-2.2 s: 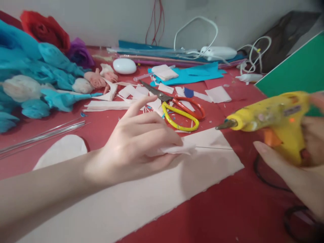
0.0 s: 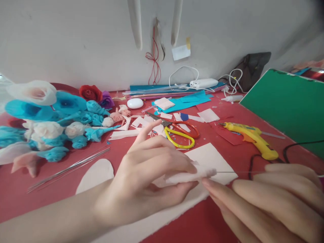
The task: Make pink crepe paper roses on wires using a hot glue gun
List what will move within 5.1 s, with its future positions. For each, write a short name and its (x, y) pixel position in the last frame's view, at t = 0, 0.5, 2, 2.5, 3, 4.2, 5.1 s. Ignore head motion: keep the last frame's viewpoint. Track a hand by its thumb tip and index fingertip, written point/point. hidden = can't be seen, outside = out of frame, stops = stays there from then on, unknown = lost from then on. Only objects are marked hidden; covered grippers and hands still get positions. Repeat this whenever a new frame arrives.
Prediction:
pink crepe paper rose on wire: (192, 176) (193, 178) (194, 176) (194, 174) (184, 165) (179, 165) (181, 167)
left hand: (192, 174)/(198, 174) (190, 175)/(197, 178) (188, 175)/(203, 177) (188, 171)/(198, 176) (190, 170)/(189, 164) (189, 170)/(189, 164) (190, 170)/(190, 166)
right hand: (225, 197)/(214, 187) (221, 191)/(214, 188) (217, 204)/(206, 190) (219, 189)/(212, 180) (219, 190)/(210, 172) (208, 168)/(210, 163) (204, 171)/(197, 167)

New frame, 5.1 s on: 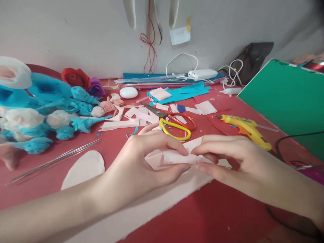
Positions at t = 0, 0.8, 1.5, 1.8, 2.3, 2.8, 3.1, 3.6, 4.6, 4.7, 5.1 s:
pink crepe paper rose on wire: (175, 159) (170, 143) (150, 125) (154, 133) (173, 163) (172, 163) (172, 163) (172, 161) (148, 121) (139, 112) (124, 95)
left hand: (184, 162)/(184, 158) (176, 148)/(176, 141) (152, 130)/(154, 125) (156, 135)/(157, 131) (180, 170)/(184, 167) (178, 169)/(182, 166) (178, 169)/(181, 166) (177, 169)/(180, 164) (149, 123)/(151, 119) (141, 115)/(142, 112) (129, 98)/(126, 95)
right hand: (199, 162)/(192, 159) (206, 161)/(208, 175) (211, 135)/(210, 139) (207, 128)/(208, 130) (201, 138)/(210, 131) (200, 131)/(202, 124) (207, 124)/(207, 117) (206, 124)/(195, 115) (204, 153)/(216, 175) (205, 146)/(215, 168) (207, 123)/(205, 137)

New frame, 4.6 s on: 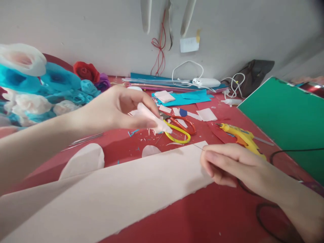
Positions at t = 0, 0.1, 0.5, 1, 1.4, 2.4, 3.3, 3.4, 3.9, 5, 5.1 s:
pink crepe paper rose on wire: (153, 120) (146, 111) (134, 93) (160, 131) (159, 137) (159, 140) (160, 128) (159, 130) (161, 140) (161, 133) (162, 130)
left hand: (155, 122)/(157, 119) (148, 114)/(148, 111) (139, 97)/(136, 94) (161, 136)/(162, 130) (163, 143)/(165, 139) (163, 147)/(166, 141) (165, 137)/(171, 135) (166, 140)/(170, 140) (166, 147)/(172, 151) (166, 137)/(174, 141) (165, 137)/(176, 132)
right hand: (204, 155)/(212, 179) (205, 149)/(212, 171) (208, 128)/(205, 142) (207, 112)/(204, 124) (190, 102)/(189, 101) (199, 85)/(186, 90) (164, 145)/(164, 146) (164, 146)/(162, 146) (170, 154)/(164, 150) (169, 146)/(169, 151) (169, 146)/(171, 151)

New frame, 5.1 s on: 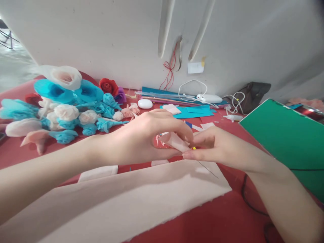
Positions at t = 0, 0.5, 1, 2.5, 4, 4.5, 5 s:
pink crepe paper rose on wire: (177, 142) (185, 128) (209, 103) (196, 117) (210, 96) (217, 92) (211, 96)
left hand: (181, 149)/(190, 145) (175, 130)/(185, 115) (184, 145)/(189, 139) (192, 135)/(192, 146) (179, 125)/(176, 126) (175, 125)/(172, 128) (182, 135)/(185, 137)
right hand: (183, 156)/(183, 161) (190, 145)/(179, 140) (211, 113)/(196, 124) (193, 141)/(185, 142) (217, 103)/(198, 110) (227, 97)/(212, 110) (220, 101)/(209, 116)

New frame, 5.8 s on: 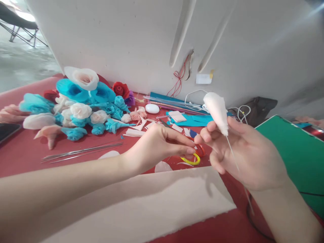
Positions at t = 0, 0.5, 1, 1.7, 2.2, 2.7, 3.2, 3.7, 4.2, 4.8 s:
pink crepe paper rose on wire: (217, 112) (213, 114) (220, 110) (206, 117) (196, 123) (201, 121) (196, 123) stops
left hand: (197, 153)/(199, 150) (192, 147)/(194, 152) (184, 153)/(175, 155) (190, 142)/(187, 140) (186, 137)/(188, 144) (192, 141)/(183, 153) (189, 141)/(192, 150) (191, 140)/(194, 149) (192, 137)/(188, 148) (191, 141)/(191, 146)
right hand: (226, 118)/(217, 131) (219, 123)/(204, 132) (227, 116)/(223, 124) (215, 123)/(201, 135) (203, 128)/(193, 137) (207, 127)/(204, 141) (202, 129)/(192, 139) (204, 125)/(196, 137) (202, 129)/(189, 138) (205, 126)/(195, 136)

